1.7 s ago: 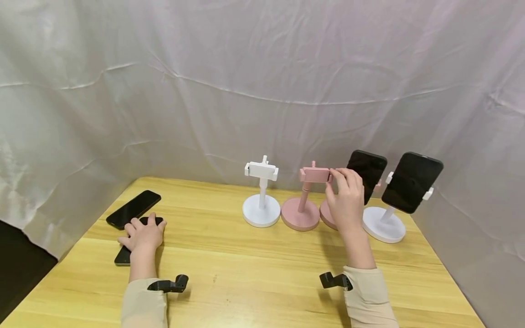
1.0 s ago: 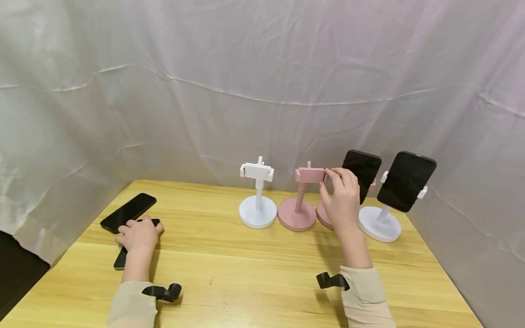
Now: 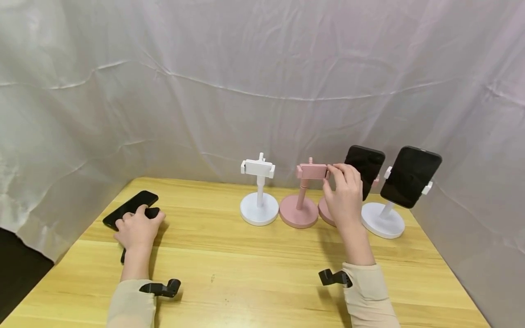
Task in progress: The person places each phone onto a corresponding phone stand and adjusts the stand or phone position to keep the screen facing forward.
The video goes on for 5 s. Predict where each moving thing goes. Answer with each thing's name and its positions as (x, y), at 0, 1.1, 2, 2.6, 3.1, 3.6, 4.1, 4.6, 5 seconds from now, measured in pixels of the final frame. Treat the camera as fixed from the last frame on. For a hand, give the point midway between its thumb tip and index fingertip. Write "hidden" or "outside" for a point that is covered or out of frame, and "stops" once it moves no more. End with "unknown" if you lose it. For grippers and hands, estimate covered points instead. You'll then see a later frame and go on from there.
black smartphone with light-edged frame: (140, 233) (141, 226) (141, 218) (143, 212) (148, 208) (156, 204) (169, 203) (180, 204) (188, 204)
left hand: (157, 208) (153, 200) (153, 191) (155, 185) (162, 182) (171, 180) (185, 180) (195, 180) (201, 181)

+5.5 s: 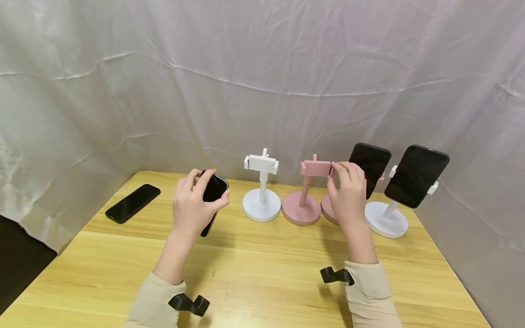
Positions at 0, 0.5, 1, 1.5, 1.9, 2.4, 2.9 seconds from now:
black smartphone with light-edged frame: (205, 203) (220, 207) (231, 211) (239, 212) (245, 210) (255, 207) (265, 202)
left hand: (221, 181) (237, 188) (248, 194) (257, 196) (263, 193) (271, 190) (282, 184)

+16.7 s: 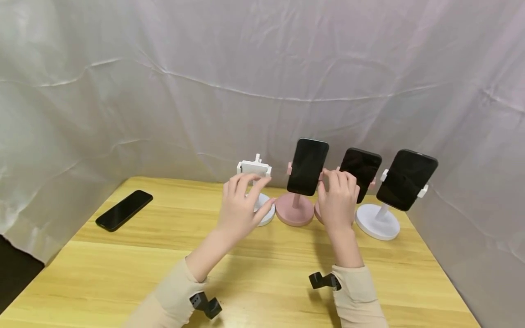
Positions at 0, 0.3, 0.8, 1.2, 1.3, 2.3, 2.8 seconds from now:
left hand: (274, 190) (260, 190) (241, 188) (221, 179) (217, 177) (165, 163) (149, 164)
right hand: (324, 177) (325, 177) (324, 177) (324, 176) (324, 176) (323, 174) (307, 174)

